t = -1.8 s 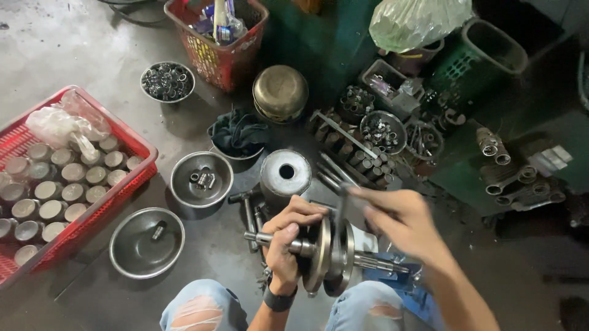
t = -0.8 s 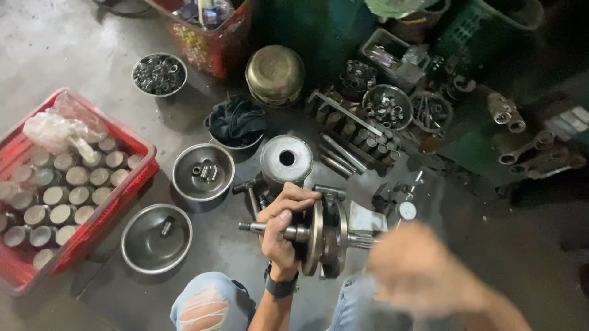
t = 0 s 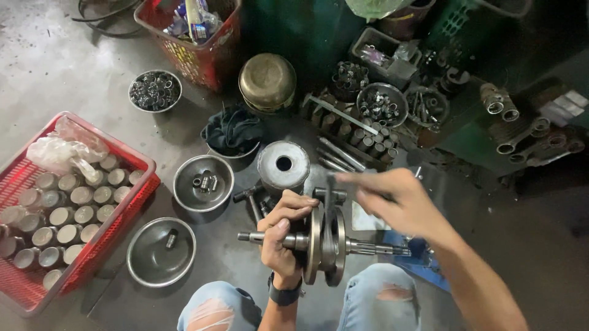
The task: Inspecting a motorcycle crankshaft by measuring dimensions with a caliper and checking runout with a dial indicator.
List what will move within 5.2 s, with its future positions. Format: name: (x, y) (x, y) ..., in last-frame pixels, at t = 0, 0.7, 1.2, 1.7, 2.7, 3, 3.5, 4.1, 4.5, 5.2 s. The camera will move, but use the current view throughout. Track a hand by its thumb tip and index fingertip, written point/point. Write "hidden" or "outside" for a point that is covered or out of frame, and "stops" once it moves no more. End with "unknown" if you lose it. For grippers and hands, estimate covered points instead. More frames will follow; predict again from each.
steel crankshaft with connecting rod: (325, 245) (328, 244) (327, 239) (325, 236) (329, 239) (334, 242) (328, 240) (335, 239) (330, 228) (342, 230)
left hand: (283, 226)/(309, 210) (285, 226)/(311, 210) (284, 222)/(309, 206) (284, 222)/(307, 207) (290, 224)/(316, 208) (291, 224)/(317, 207) (291, 221)/(317, 206) (294, 220)/(319, 206) (291, 216)/(318, 201) (306, 212)/(328, 200)
right hand: (360, 212)/(343, 203) (361, 223)/(348, 206) (349, 259)/(343, 243) (378, 307)/(374, 303) (336, 304)/(325, 301) (340, 280)/(338, 265) (367, 239)/(347, 224) (359, 283)/(352, 266) (402, 297)/(394, 301) (398, 187)/(385, 176)

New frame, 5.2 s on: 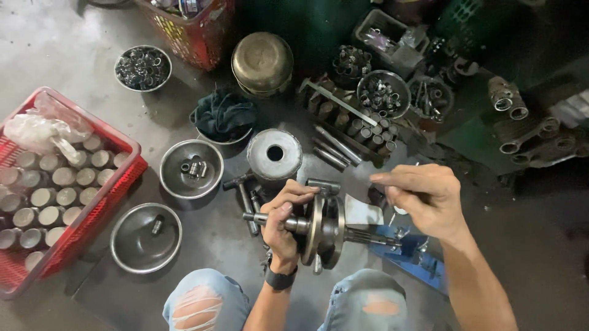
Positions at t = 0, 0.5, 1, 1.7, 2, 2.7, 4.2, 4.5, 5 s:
steel crankshaft with connecting rod: (324, 231) (308, 223) (317, 218) (322, 219) (328, 225) (299, 222) (191, 224) (188, 244) (193, 249)
steel vernier caliper: (340, 102) (340, 102) (340, 102) (340, 102) (340, 102) (343, 99) (320, 171) (230, 201) (240, 204)
left hand: (286, 210)/(311, 198) (276, 200)/(303, 190) (281, 196)/(306, 185) (285, 199)/(310, 189) (289, 200)/(315, 191) (276, 199)/(297, 178) (146, 216)/(180, 185) (141, 238)/(170, 209) (141, 239)/(176, 212)
right hand: (385, 189)/(372, 177) (315, 246)/(311, 231) (340, 262)/(322, 253) (356, 269)/(323, 266) (381, 175)/(369, 159) (389, 123)/(386, 115) (300, 188)/(301, 155) (226, 215)/(206, 185) (221, 222)/(220, 201)

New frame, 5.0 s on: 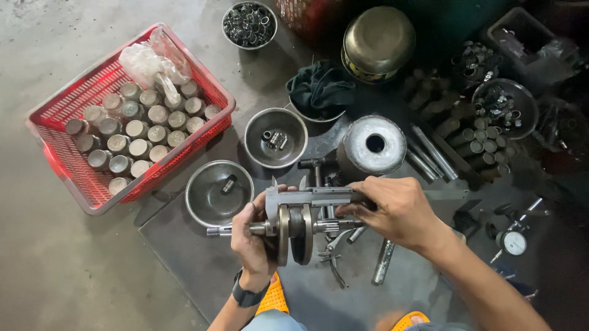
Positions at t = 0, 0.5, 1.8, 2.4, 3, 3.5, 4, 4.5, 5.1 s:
steel crankshaft with connecting rod: (294, 232) (300, 234) (305, 222) (297, 220) (324, 200) (349, 210) (342, 229) (349, 229) (342, 227)
steel vernier caliper: (350, 196) (360, 199) (516, 76) (453, 113) stops
left hand: (246, 205)/(282, 186) (253, 207)/(287, 188) (270, 200)/(300, 187) (263, 209)/(288, 194) (285, 188)/(311, 168) (299, 197)/(332, 173) (291, 211)/(327, 190) (298, 210)/(335, 193) (297, 204)/(331, 191)
right hand: (340, 214)/(346, 188) (348, 217)/(361, 200) (503, 92)/(524, 69) (441, 108)/(448, 101) (397, 163)/(398, 158) (392, 278)/(355, 262) (391, 202)/(375, 191) (377, 208)/(380, 216) (387, 284)/(388, 286)

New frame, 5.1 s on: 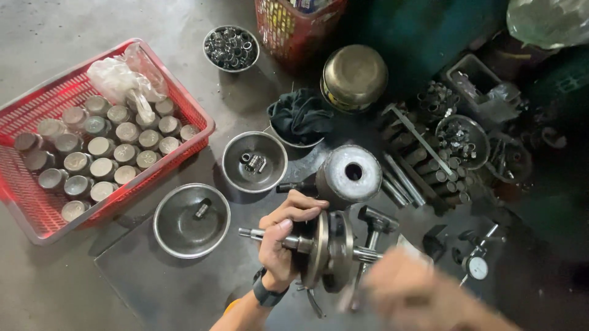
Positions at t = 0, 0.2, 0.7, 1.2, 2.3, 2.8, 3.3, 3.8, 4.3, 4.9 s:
steel crankshaft with connecting rod: (329, 250) (335, 250) (328, 249) (333, 250) (225, 255) (231, 251) (279, 211) (325, 220) (315, 229) (314, 213)
dark green rag: (300, 115) (300, 115) (300, 115) (300, 115) (295, 115) (441, 69) (457, 248) (366, 224) (363, 278) (328, 278)
left hand: (284, 228)/(317, 214) (290, 228)/(324, 215) (283, 226)/(316, 214) (290, 228)/(324, 216) (197, 252)/(229, 227) (195, 260)/(233, 231) (249, 199)/(271, 170) (281, 206)/(307, 182) (289, 204)/(330, 197) (280, 202)/(301, 182)
right hand: (371, 307)/(372, 308) (344, 252)/(344, 250) (356, 316)/(350, 304) (381, 241)/(359, 242) (319, 121)/(322, 118) (558, 29)/(549, 23) (500, 222)/(482, 211) (335, 251)/(336, 230) (370, 258)/(362, 253) (348, 250)/(329, 244)

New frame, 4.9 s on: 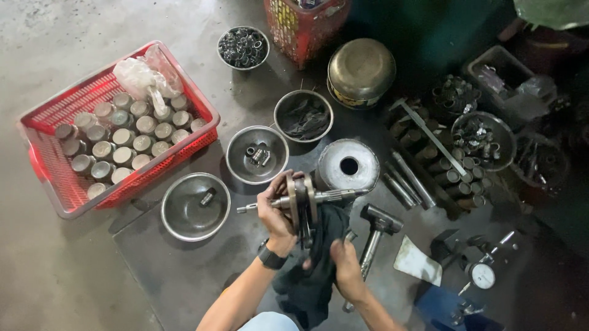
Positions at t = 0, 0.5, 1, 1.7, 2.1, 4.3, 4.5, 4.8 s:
steel crankshaft with connecting rod: (302, 200) (316, 207) (294, 214) (287, 217) (283, 215) hidden hidden (223, 203)
dark green rag: (313, 267) (326, 272) (334, 230) (311, 254) (340, 232) (299, 113) stops
left hand: (268, 187)/(291, 170) (276, 203)/(305, 176) (269, 195)/(293, 190) (264, 201)/(286, 190) (252, 197)/(285, 193) unknown
right hand: (337, 241)/(321, 234) (336, 223)/(322, 226) (303, 256)/(318, 229) (320, 262)/(325, 252) (365, 220)/(358, 227) (340, 138)/(347, 136) (333, 111)/(342, 107) (251, 118)/(268, 96)

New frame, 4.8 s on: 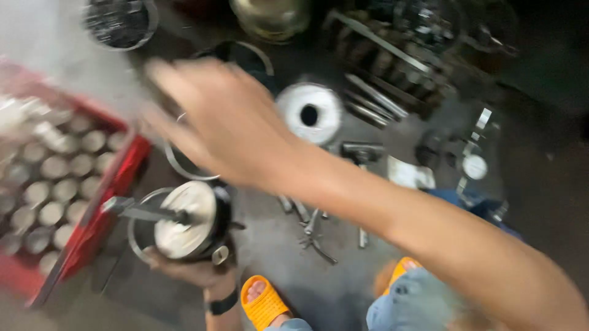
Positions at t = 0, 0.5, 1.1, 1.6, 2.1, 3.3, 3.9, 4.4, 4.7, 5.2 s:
steel crankshaft with connecting rod: (191, 221) (204, 232) (361, 211) outside outside (487, 213) (466, 210) (448, 209) stops
left hand: (145, 252)/(166, 208) (155, 244)/(199, 203) (320, 174)/(374, 181) (525, 208)/(532, 251) (427, 247)/(429, 251) (436, 203)/(435, 205) (444, 202)/(443, 195) (443, 198)/(443, 194) (437, 197)/(437, 195) (442, 194)/(442, 192)
right hand: (157, 121)/(163, 78) (257, 203)/(256, 192) (447, 285)/(428, 258) outside outside (520, 225)/(519, 211) (506, 231)/(505, 227) (478, 216)/(476, 209) (469, 219)/(471, 211) (455, 230)/(455, 215)

